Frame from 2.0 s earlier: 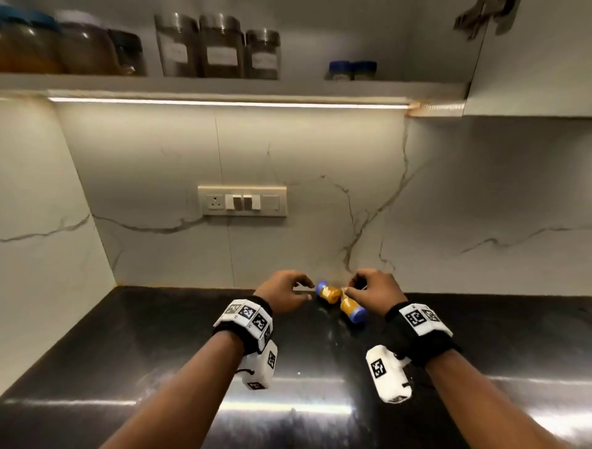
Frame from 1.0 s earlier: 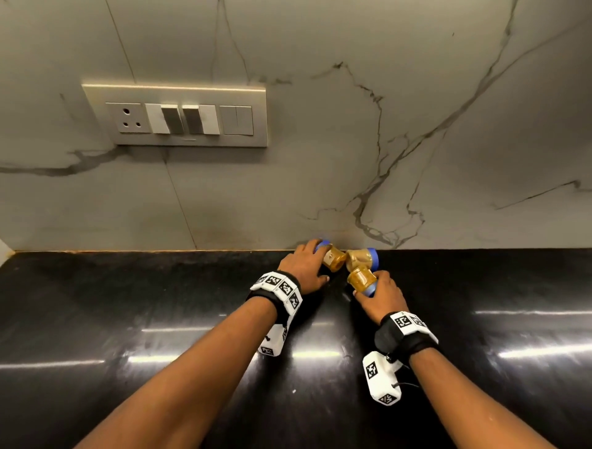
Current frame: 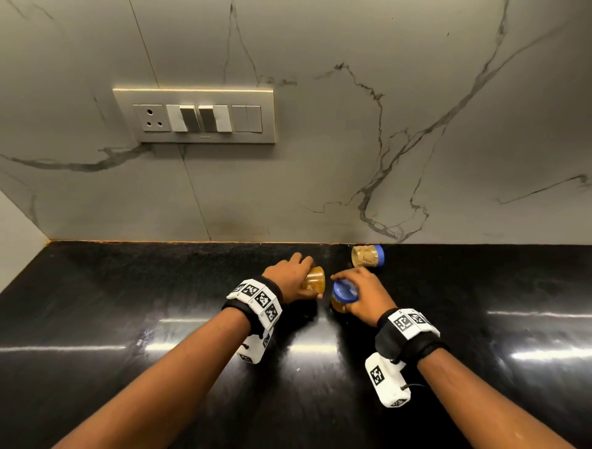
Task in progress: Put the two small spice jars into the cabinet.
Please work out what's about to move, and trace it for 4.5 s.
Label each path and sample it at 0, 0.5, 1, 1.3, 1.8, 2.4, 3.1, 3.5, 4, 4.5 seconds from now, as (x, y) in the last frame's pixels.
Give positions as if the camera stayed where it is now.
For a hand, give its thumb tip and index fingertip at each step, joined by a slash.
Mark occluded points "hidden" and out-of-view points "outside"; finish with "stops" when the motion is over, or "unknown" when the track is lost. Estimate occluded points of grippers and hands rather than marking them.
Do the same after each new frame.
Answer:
small blue-lidded jar of orange spice: (313, 280) (291, 317) (283, 317) (279, 315) (274, 314) (277, 260) hidden hidden outside outside
small blue-lidded jar of brown spice: (344, 294) (340, 305) (336, 305) (336, 300) (325, 312) (349, 257) hidden hidden hidden outside
left hand: (321, 298)/(310, 268) (306, 315)/(286, 300) (295, 331)/(289, 299) (284, 327)/(287, 295) (278, 323)/(282, 292) (285, 265)/(274, 228) unknown
right hand: (341, 306)/(334, 278) (331, 310)/(335, 286) (333, 314)/(335, 288) (331, 312)/(333, 284) (318, 327)/(319, 296) (342, 276)/(364, 235) unknown

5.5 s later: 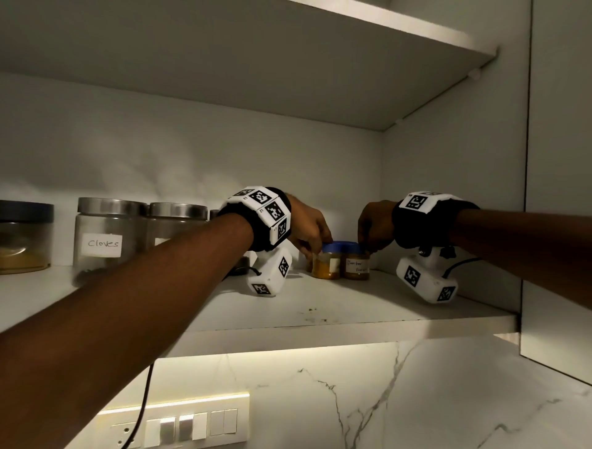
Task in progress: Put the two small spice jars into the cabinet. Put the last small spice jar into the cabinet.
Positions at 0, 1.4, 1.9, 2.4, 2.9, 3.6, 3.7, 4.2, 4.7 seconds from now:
left hand: (318, 250)/(329, 244) (366, 410)/(345, 402) outside outside outside outside outside outside outside
right hand: (368, 250)/(364, 247) (423, 407)/(421, 397) outside outside outside outside outside outside outside

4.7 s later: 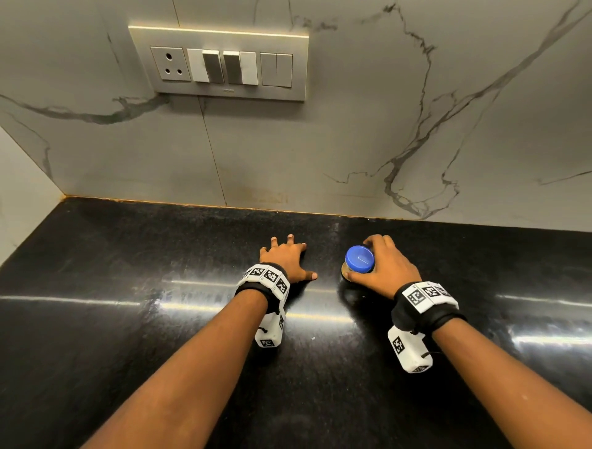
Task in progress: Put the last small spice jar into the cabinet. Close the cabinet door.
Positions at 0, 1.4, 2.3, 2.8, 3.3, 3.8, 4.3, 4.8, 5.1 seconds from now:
small blue-lidded jar of beige spice: (358, 264) hidden hidden hidden outside stops

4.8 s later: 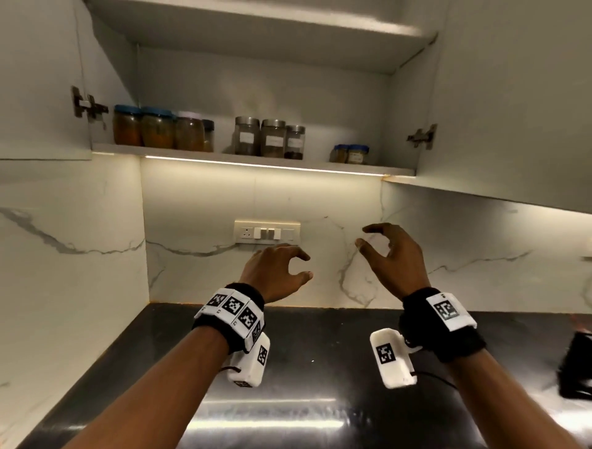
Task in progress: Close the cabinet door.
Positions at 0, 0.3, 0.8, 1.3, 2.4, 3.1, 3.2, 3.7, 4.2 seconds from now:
cabinet door with printed QR sheet: (513, 97) (513, 97) outside (477, 35) (334, 41) (350, 56) (352, 57) (335, 71) (331, 84)
cabinet door with figure drawing: (42, 79) (42, 79) (42, 79) (42, 79) outside outside outside (133, 58) (157, 72)
left hand: (311, 273)/(308, 259) (410, 248)/(401, 231) (444, 241)/(433, 227) (361, 229)/(354, 221) outside (86, 140)/(44, 77) (149, 150)/(114, 94) (244, 195)/(228, 140) (249, 193)/(248, 147)
right hand: (356, 240)/(360, 230) (483, 206)/(507, 172) (587, 193)/outside (428, 189)/(481, 124) (283, 177)/(295, 132) (278, 180)/(295, 132) (276, 177)/(295, 132) (269, 187)/(283, 148) (275, 197)/(272, 154)

